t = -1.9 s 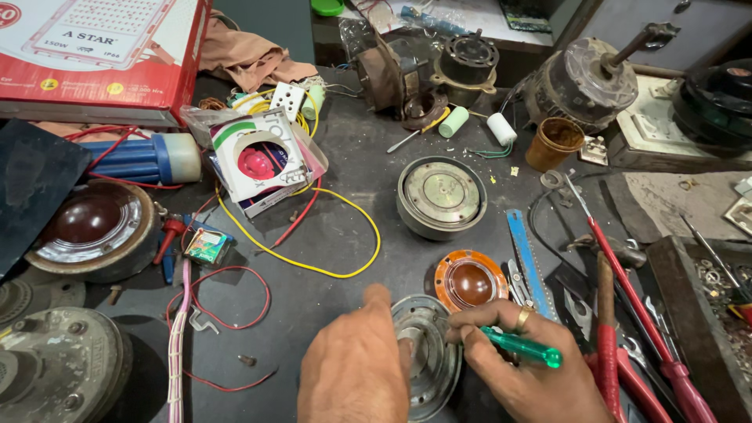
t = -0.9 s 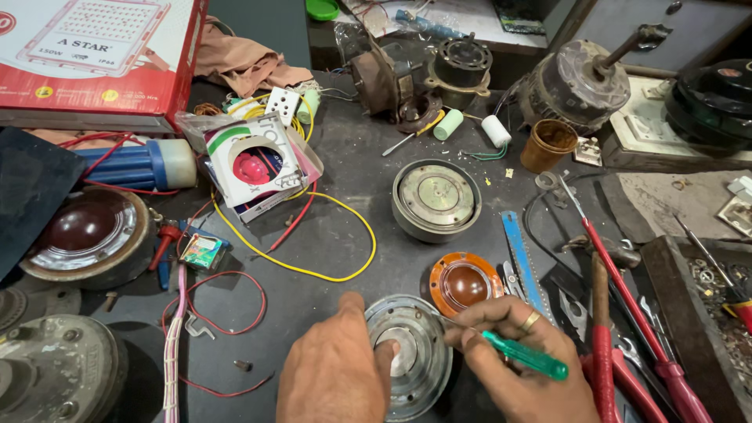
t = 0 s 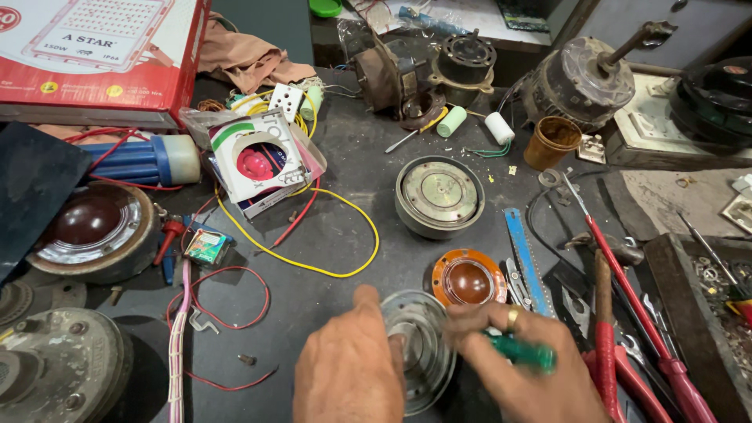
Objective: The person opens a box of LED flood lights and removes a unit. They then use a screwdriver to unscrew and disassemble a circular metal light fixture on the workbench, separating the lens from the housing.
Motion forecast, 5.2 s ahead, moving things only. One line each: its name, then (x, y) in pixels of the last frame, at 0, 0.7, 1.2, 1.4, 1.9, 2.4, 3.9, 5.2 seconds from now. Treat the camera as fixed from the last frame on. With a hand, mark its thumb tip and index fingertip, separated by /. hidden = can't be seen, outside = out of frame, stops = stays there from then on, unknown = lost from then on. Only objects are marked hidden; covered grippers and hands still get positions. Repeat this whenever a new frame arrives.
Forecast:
green-handled screwdriver: (508, 347) (473, 357) stops
round silver metal housing plate: (408, 351) (395, 341) (400, 340) (403, 335) (404, 337) (410, 335) stops
yellow and red soldering iron: (743, 307) (743, 307) outside outside (747, 295) (579, 349) (553, 351) (554, 351)
left hand: (393, 341)/(362, 305) (378, 320)/(343, 322) (385, 326)/(341, 328) (386, 322)/(345, 323) (388, 322)/(347, 325) (392, 320)/(354, 326) (393, 324)/(353, 334) (396, 325)/(353, 333)
right hand: (466, 344)/(453, 336) (534, 320)/(557, 334) outside/(742, 296) outside/(734, 287) (716, 293)/(678, 272) (559, 333)/(560, 319) (533, 342)/(536, 333) (534, 341)/(538, 333)

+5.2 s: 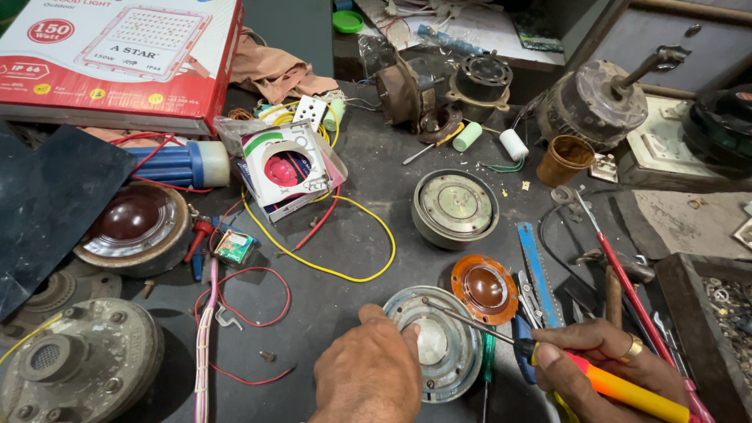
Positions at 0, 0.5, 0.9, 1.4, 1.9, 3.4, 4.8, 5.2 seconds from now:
right hand: (548, 352)/(552, 345) (546, 359)/(550, 349) (543, 360)/(544, 350) (540, 364)/(541, 353) (537, 363)/(541, 353) (540, 359)/(544, 353) (540, 355)/(545, 353) (540, 358)/(539, 355)

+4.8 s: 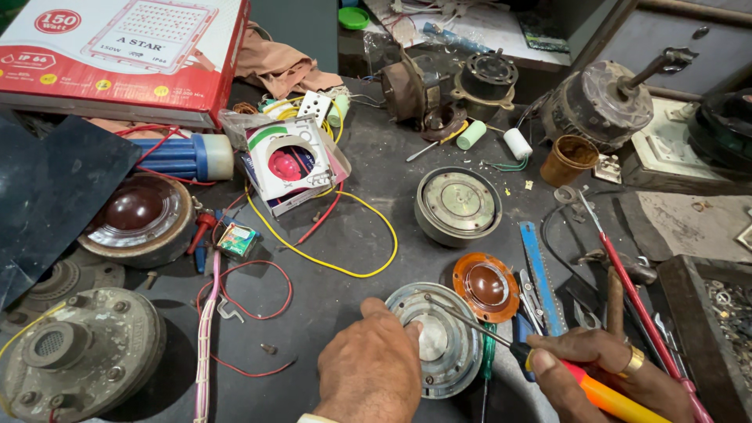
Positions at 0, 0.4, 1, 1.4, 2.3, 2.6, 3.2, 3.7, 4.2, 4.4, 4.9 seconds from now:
yellow and red soldering iron: (569, 371) (567, 372) (569, 372) (569, 372) (567, 376) (577, 371) (577, 365) (573, 370) (553, 383) (556, 383) (562, 382)

